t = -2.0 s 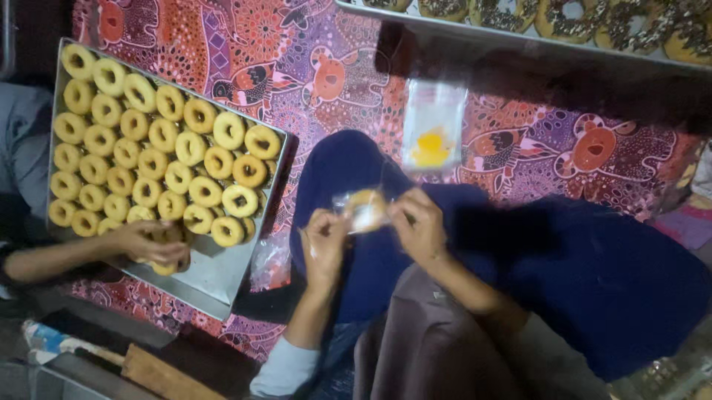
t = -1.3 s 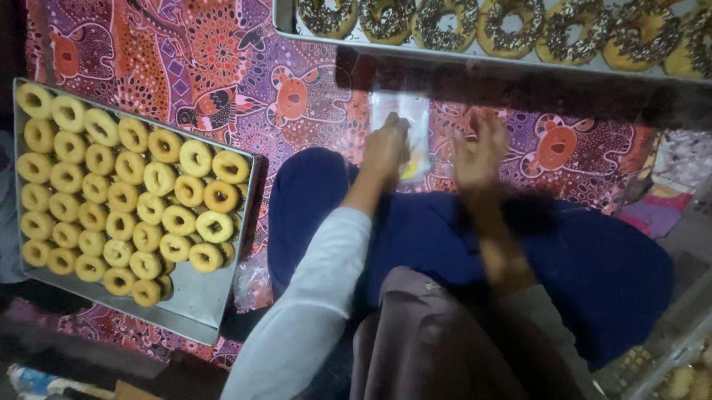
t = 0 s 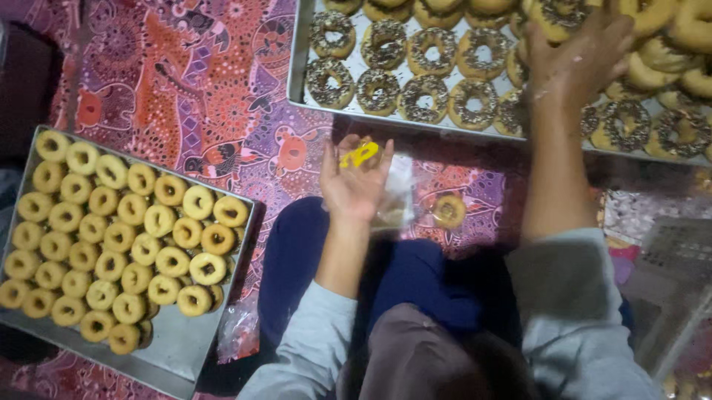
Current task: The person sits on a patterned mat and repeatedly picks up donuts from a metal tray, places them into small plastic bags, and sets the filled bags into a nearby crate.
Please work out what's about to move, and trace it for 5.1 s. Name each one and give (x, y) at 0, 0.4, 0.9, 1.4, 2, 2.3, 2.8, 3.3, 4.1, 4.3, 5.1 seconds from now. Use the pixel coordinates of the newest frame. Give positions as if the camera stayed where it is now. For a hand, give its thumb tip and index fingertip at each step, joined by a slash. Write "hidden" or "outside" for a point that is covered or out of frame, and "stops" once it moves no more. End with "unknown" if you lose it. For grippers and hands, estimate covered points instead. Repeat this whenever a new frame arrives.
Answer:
clear bag with yellow logo: (367, 172) (372, 167) (336, 232) (308, 273) (323, 273) (330, 246) (404, 227) (422, 227) (450, 226) (456, 226) (456, 226)
chocolate sprinkle donut: (563, 13) (402, 185) (347, 230) (314, 274) (325, 271) (331, 245) (405, 227) (422, 226) (449, 226) (456, 226) (456, 226)
clear bag with yellow logo: hidden hidden (379, 194) (379, 194) (379, 194) (379, 194) (379, 194) (391, 190) (397, 183) (392, 178) (382, 177)
left hand: (326, 142)/(349, 143) (323, 147)/(346, 124) (354, 257)/(348, 238) (309, 258)/(310, 249) (290, 256)/(280, 240) (306, 248)/(310, 248) (387, 227)/(383, 227) (403, 202)/(403, 196) (388, 170)/(379, 146) (363, 150)/(355, 148) (342, 161)/(392, 143)
right hand: (529, 28)/(594, 3) (401, 212)/(416, 170) (366, 236)/(355, 217) (320, 271)/(309, 257) (340, 257)/(331, 244) (359, 224)/(353, 228) (413, 214)/(420, 203) (427, 187)/(440, 173) (408, 208)/(400, 190) (497, 89)/(526, 78) (394, 211)/(414, 170)

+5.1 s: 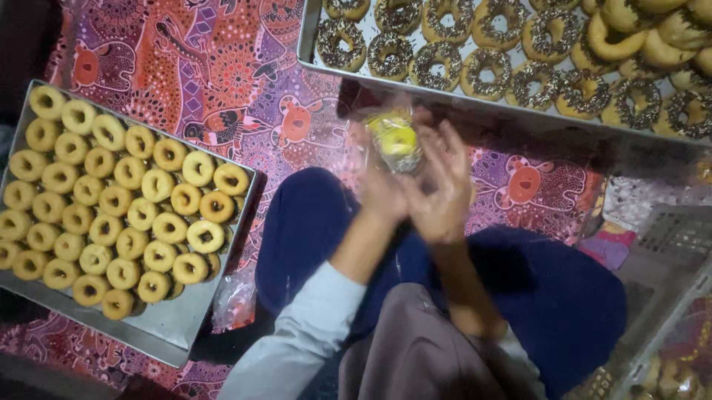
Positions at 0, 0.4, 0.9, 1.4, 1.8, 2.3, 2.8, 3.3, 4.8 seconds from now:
clear bag with yellow logo: (462, 200) (462, 200) (462, 200) (462, 200) (462, 200) (462, 200) (462, 200) (478, 210) hidden
chocolate sprinkle donut: (462, 200) (462, 200) (462, 200) (462, 200) (462, 200) (462, 200) (462, 200) (478, 210) hidden
clear bag with yellow logo: (393, 136) (344, 193) (320, 241) (326, 242) (344, 252) (352, 244) (350, 229) (477, 202) hidden
chocolate sprinkle donut: (397, 144) (338, 194) (319, 248) (326, 247) (343, 255) (351, 246) (350, 229) (477, 202) hidden
clear bag with yellow logo: hidden (401, 170) (401, 170) (401, 170) (401, 170) (401, 170) (401, 170) (401, 170) (517, 227)
left hand: (351, 121)/(404, 104) (361, 222)/(364, 205) (303, 231)/(304, 222) (308, 229)/(312, 220) (303, 223)/(327, 221) (334, 224)/(335, 222) (331, 244)/(329, 244) (472, 198)/(460, 185) (501, 235)/(521, 223)
right hand: (402, 176)/(425, 132) (379, 221)/(361, 188) (322, 245)/(318, 233) (377, 192)/(375, 175) (358, 231)/(338, 224) (360, 197)/(342, 197) (364, 223)/(372, 223) (481, 201)/(483, 189) (536, 236)/(549, 212)

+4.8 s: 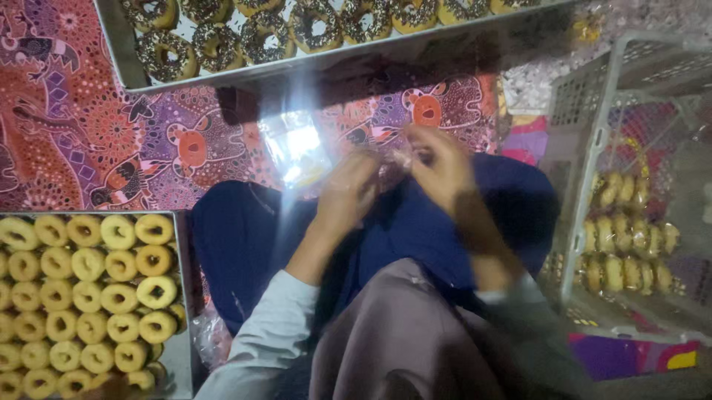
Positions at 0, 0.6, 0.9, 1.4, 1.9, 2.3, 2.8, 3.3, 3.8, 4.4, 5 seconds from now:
clear bag with yellow logo: (392, 159) (343, 91) (302, 63) (262, 47) (260, 82) (251, 82) (226, 171) (224, 256) (207, 248) (221, 243) (200, 224)
chocolate sprinkle donut: hidden hidden hidden outside (267, 90) (245, 98) (213, 179) (207, 270) (189, 262) (210, 246) (194, 225)
left hand: (371, 173)/(378, 155) (348, 149)/(336, 121) (270, 32)/(254, 18) (209, 52)/(232, 20) (201, 65)/(206, 26) (301, 145)/(241, 115) (263, 208)/(242, 188) (200, 240)/(204, 229) (182, 243)/(181, 230) (180, 250)/(159, 243) (192, 248)/(202, 250)
right hand: (405, 161)/(409, 133) (357, 126)/(354, 83) outside/(367, 7) outside (301, 129)/(305, 80) (302, 121)/(286, 77) (274, 180)/(255, 151) (223, 244)/(216, 238) (217, 197)/(202, 185) (256, 235)/(243, 211) (247, 210)/(253, 212)

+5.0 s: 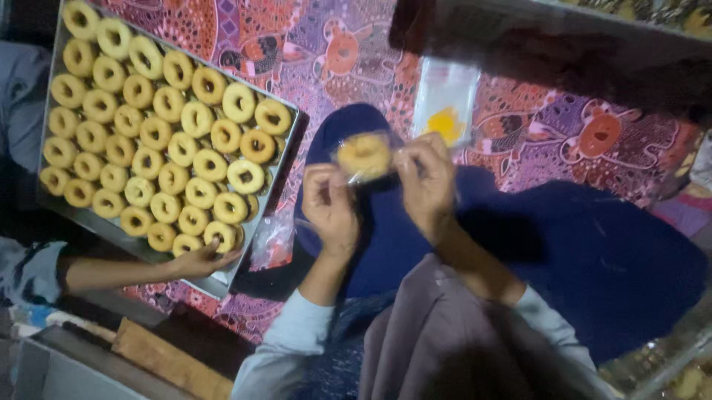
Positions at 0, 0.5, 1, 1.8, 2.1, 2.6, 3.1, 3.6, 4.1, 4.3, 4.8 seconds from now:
clear bag with yellow logo: (364, 157) (505, 145) (528, 155) stops
chocolate sprinkle donut: (364, 157) (505, 145) (528, 155) stops
clear bag with yellow logo: (445, 103) (453, 104) (477, 98) (579, 28) (531, 3) outside (468, 139) (369, 191) (381, 176) (374, 201) (373, 181)
chocolate sprinkle donut: hidden hidden hidden hidden outside (575, 18) (460, 145) (370, 191) (373, 204) (374, 208) (373, 188)
left hand: (336, 175)/(342, 181) (450, 115)/(448, 102) (478, 112)/(466, 69) (518, 10)/outside outside (498, 19)/outside (433, 152)/(440, 142) (354, 175)/(354, 158) (385, 185)/(382, 173) (328, 169)/(344, 161) (343, 185)/(342, 187)
right hand: (405, 163)/(405, 167) (517, 135)/(524, 123) (484, 109)/(483, 93) outside outside (529, 57)/outside (471, 141)/(458, 125) (375, 186)/(364, 167) (394, 189)/(387, 154) (393, 179)/(374, 177) (393, 179)/(398, 185)

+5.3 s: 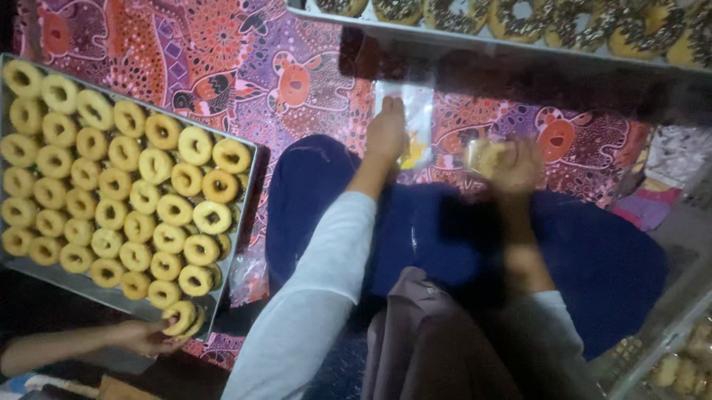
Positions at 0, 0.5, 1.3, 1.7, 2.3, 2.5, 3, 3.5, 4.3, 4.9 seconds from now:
clear bag with yellow logo: (486, 157) (510, 156) (510, 156) (510, 156) (510, 156) (510, 156) (510, 156) (510, 156) (510, 156) (539, 167)
chocolate sprinkle donut: (486, 157) (510, 156) (510, 156) (510, 156) (510, 156) (510, 156) (510, 156) (510, 156) (510, 156) (539, 167)
clear bag with yellow logo: (405, 124) (410, 120) (439, 85) (413, 67) (374, 158) (337, 244) (267, 287) (286, 250) (409, 207) (598, 161)
chocolate sprinkle donut: hidden hidden hidden (699, 37) (378, 162) (345, 204) (283, 279) (290, 245) (410, 208) (617, 161)
left hand: (400, 125)/(400, 107) (406, 115)/(389, 83) (375, 57)/(377, 50) (346, 65)/(387, 47) (419, 208)/(390, 155) (341, 204)/(347, 195) (316, 214)/(317, 202) (301, 212)/(289, 195) (371, 201)/(369, 205) (474, 161)/(465, 150)
right hand: (509, 148)/(519, 137) (428, 111)/(429, 101) outside (652, 63)/(624, 20) (398, 157)/(400, 113) (369, 198)/(365, 184) (327, 223)/(307, 208) (349, 213)/(340, 193) (407, 191)/(404, 181) (517, 156)/(514, 149)

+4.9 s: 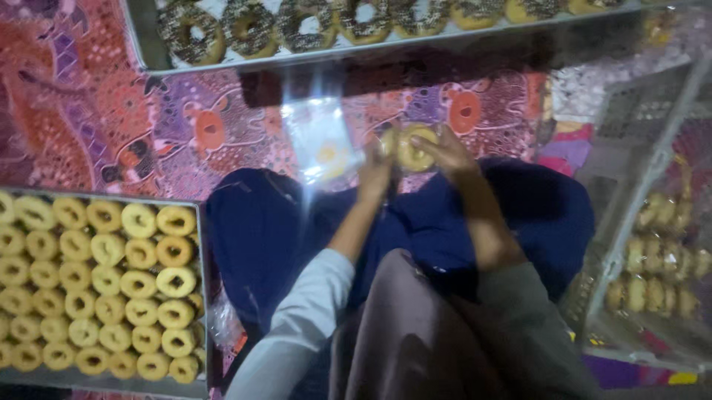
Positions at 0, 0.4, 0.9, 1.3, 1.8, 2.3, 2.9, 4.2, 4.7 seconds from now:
clear bag with yellow logo: (389, 144) (443, 155) hidden hidden hidden (369, 203) (369, 203) (406, 181) outside
chocolate sprinkle donut: (389, 144) (443, 155) hidden hidden hidden (369, 203) (369, 203) (406, 181) outside
clear bag with yellow logo: (418, 150) (512, 158) outside outside stops
chocolate sprinkle donut: (418, 150) (512, 158) outside outside stops
clear bag with yellow logo: (417, 146) (572, 152) outside outside stops
chocolate sprinkle donut: (417, 146) (572, 152) outside outside stops
left hand: (387, 153)/(379, 144) (405, 152)/(410, 154) (280, 108)/(281, 109) (293, 127)/(292, 124) (320, 130)/(322, 120) (416, 192)/(435, 178) (489, 227)/(496, 198) (389, 183)/(407, 163) (457, 209)/(460, 193)
right hand: (414, 140)/(413, 133) (475, 162)/(464, 134) (690, 203)/outside (643, 205)/(647, 199) (643, 187)/(630, 194) (429, 235)/(428, 228) (547, 204)/(546, 194) (479, 222)/(488, 193) (646, 220)/(663, 214)

